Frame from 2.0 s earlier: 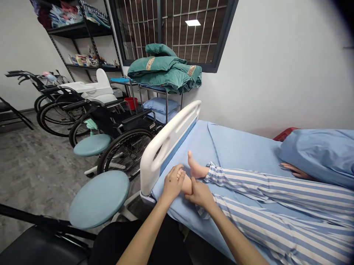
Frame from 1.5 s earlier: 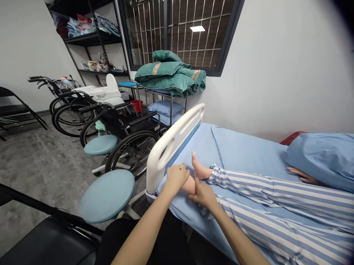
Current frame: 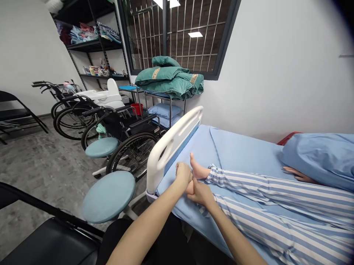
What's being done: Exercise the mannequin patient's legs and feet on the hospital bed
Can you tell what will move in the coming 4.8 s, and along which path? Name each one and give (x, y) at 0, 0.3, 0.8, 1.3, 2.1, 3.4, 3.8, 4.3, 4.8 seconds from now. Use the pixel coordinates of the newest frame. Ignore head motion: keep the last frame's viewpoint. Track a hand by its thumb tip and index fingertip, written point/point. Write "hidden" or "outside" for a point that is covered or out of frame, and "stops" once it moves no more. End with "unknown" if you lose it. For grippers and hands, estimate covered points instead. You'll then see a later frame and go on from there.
mannequin's right foot: (198, 169) (198, 169) (198, 169) (198, 169) (198, 169) (194, 164) stops
left hand: (187, 176)/(186, 179) (188, 175)/(186, 178) (187, 174)/(186, 178) (188, 175)/(187, 177) (188, 175)/(187, 177) (191, 171)/(188, 172) (188, 169)/(184, 170) (185, 170)/(181, 168) (185, 167)/(182, 169)
right hand: (191, 195)/(193, 183) (191, 195)/(193, 183) (190, 194)/(193, 184) (190, 195)/(192, 182) (191, 194)/(192, 181) (194, 170)/(194, 160) (195, 172)/(195, 165) stops

